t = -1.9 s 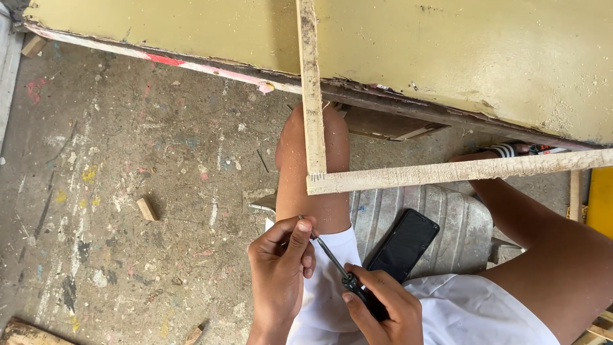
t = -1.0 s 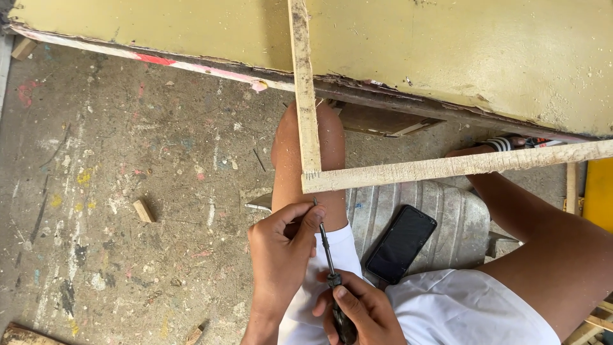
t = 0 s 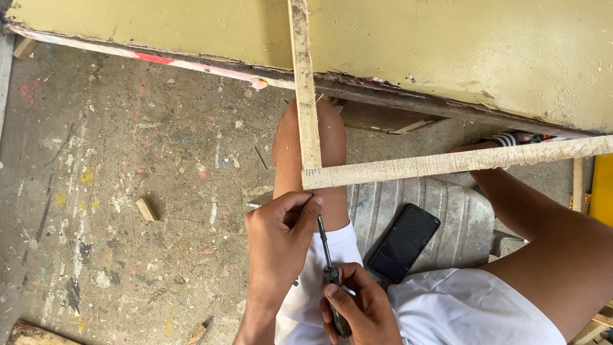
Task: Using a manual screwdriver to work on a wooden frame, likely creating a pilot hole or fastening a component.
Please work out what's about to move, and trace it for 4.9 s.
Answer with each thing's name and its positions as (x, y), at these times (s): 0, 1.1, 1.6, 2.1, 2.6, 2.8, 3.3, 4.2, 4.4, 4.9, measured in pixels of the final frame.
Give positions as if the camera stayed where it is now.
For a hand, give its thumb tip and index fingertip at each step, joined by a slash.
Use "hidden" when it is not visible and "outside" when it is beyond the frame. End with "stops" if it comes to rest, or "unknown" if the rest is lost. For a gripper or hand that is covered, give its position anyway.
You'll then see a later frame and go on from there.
black-handled screwdriver: (330, 271) (332, 270) (323, 269) (319, 268) (323, 268) (324, 270) (322, 266) (327, 261) (325, 261) (317, 264)
metal screw: (315, 203) (314, 194) (314, 196) (314, 197) (315, 196) (314, 197) (309, 193) stops
left hand: (320, 199)/(322, 208) (316, 209)/(325, 209) (325, 212)/(319, 229) (316, 221)/(323, 225) (333, 216)/(321, 231) (321, 229)/(330, 227) (334, 224)/(319, 232) (322, 245)/(327, 243) (327, 242)/(320, 247) (306, 208)/(314, 205)
right hand: (328, 285)/(336, 289) (347, 262)/(319, 276) (323, 291)/(309, 290) (334, 287)/(303, 289) (334, 288)/(313, 302) (324, 281)/(314, 300) (329, 299)/(308, 290) (337, 281)/(314, 288) (344, 279)/(306, 287) (332, 297)/(316, 285)

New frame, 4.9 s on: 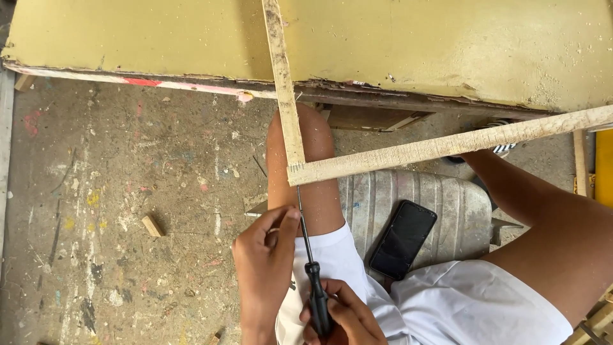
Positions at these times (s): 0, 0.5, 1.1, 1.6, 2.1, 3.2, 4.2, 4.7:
black-handled screwdriver: (312, 268) (316, 268) (320, 264) (332, 262) (347, 276) (352, 286) stops
metal screw: (299, 197) (300, 192) (299, 190) (303, 196) (317, 198) (331, 208) stops
light wooden frame: (330, 168) (330, 168) (330, 168) (332, 166) (354, 166) (381, 176) stops
left hand: (293, 215)/(302, 211) (300, 202)/(307, 207) (301, 198)/(307, 207) (292, 142)/(290, 171) (327, 138)/(303, 186) (347, 153)/(327, 199) (350, 155)/(336, 193) (348, 153)/(332, 196)
right hand: (329, 300)/(313, 289) (324, 295)/(310, 287) (318, 287)/(319, 284) (333, 276)/(340, 257) (361, 281)/(351, 275) (361, 289)/(349, 295) (363, 278)/(337, 296) (365, 280)/(339, 295)

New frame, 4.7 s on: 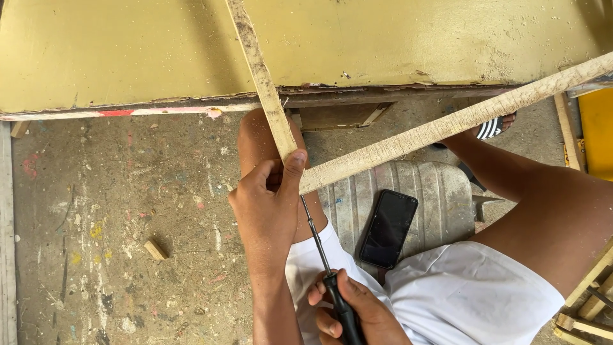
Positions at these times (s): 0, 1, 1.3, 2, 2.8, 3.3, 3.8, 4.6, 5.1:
black-handled screwdriver: (330, 278) (334, 274) (334, 279) (333, 272) (331, 263) (327, 263) (324, 262) (334, 258) (325, 257)
metal screw: (306, 207) (306, 206) (305, 207) (306, 205) (303, 198) (303, 196) (299, 193) stops
light wooden frame: (331, 171) (330, 171) (328, 171) (320, 162) stops
left hand: (300, 153)/(293, 195) (298, 155)/(294, 193) (297, 154)/(295, 190) (320, 234)/(328, 233) (332, 268)/(352, 249) (345, 261)/(325, 269) (334, 265)/(333, 276) (329, 261)/(342, 250) (337, 257)/(324, 265)
right hand: (343, 272)/(321, 291) (339, 269)/(327, 280) (336, 267)/(328, 288) (355, 288)/(350, 290) (356, 302)/(352, 325) (341, 325)/(349, 328) (359, 297)/(326, 337) (358, 283)/(343, 323) (354, 295)/(351, 326)

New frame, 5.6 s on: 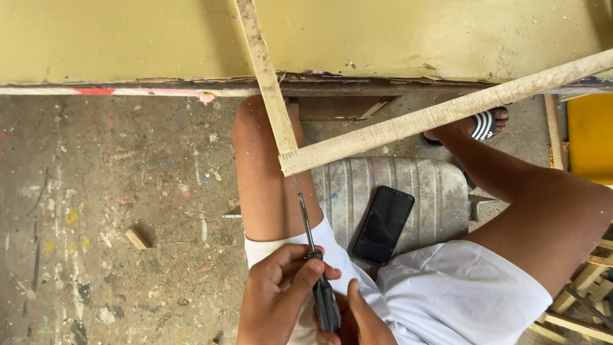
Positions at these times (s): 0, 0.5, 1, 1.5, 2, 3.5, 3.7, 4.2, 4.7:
black-handled screwdriver: (314, 256) (324, 258) (377, 277) (419, 273) (382, 256) (373, 263) (367, 263) (372, 264) (373, 262)
metal screw: (297, 184) (314, 187) (314, 187) (314, 187) (335, 193) (344, 203) stops
light wooden frame: (322, 152) (322, 152) (361, 153) (379, 156) (378, 160) (378, 169) (378, 169) (379, 174) (380, 173)
left hand: (325, 261)/(321, 259) (343, 263)/(323, 265) (321, 117)/(314, 152) (334, 111)/(310, 114) (325, 102)/(329, 122) (337, 124)/(331, 140) (337, 127)/(331, 143) (339, 132)/(336, 145) (338, 134)/(339, 141)
right hand: (347, 275)/(321, 324) (337, 311)/(338, 280) (387, 306)/(387, 288) (434, 303)/(435, 286) (391, 287)/(392, 255) (365, 271)/(373, 267) (368, 261)/(369, 285) (369, 263)/(374, 271) (373, 250)/(374, 271)

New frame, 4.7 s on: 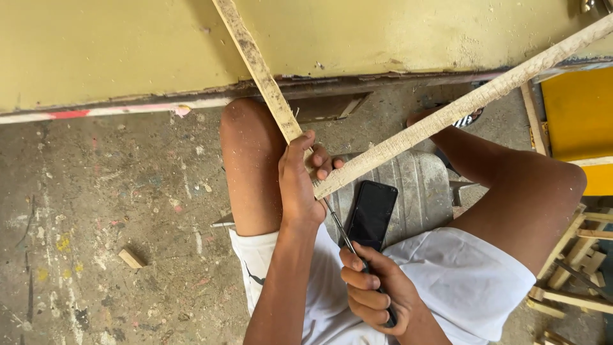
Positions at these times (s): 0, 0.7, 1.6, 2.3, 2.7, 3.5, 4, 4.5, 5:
right hand: (357, 246)/(359, 266) (360, 273)/(356, 255) (369, 254)/(371, 285) (371, 281)/(373, 262) (373, 302)/(386, 276) (380, 282)/(388, 321) (376, 302)/(381, 300) (380, 282)/(381, 321) (373, 306)/(364, 315)

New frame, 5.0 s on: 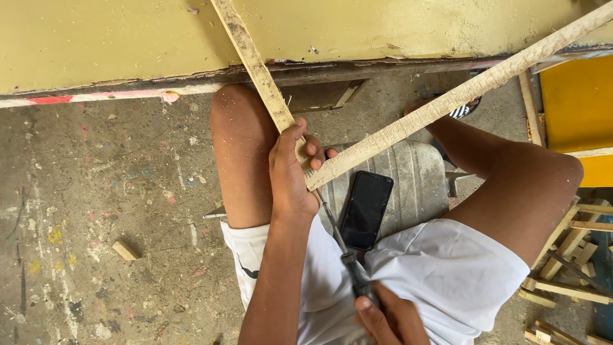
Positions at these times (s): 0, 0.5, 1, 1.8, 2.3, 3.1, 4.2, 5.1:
black-handled screwdriver: (349, 259) (347, 257) (354, 252) (356, 248) (358, 251) (359, 252) (352, 255) (353, 253)
right hand: (365, 297)/(357, 306) (373, 287)/(357, 284) (377, 268)/(376, 300) (372, 262)/(366, 287) (364, 280)/(366, 272) (373, 266)/(364, 271) (364, 260)/(361, 284) (361, 262)/(358, 288)

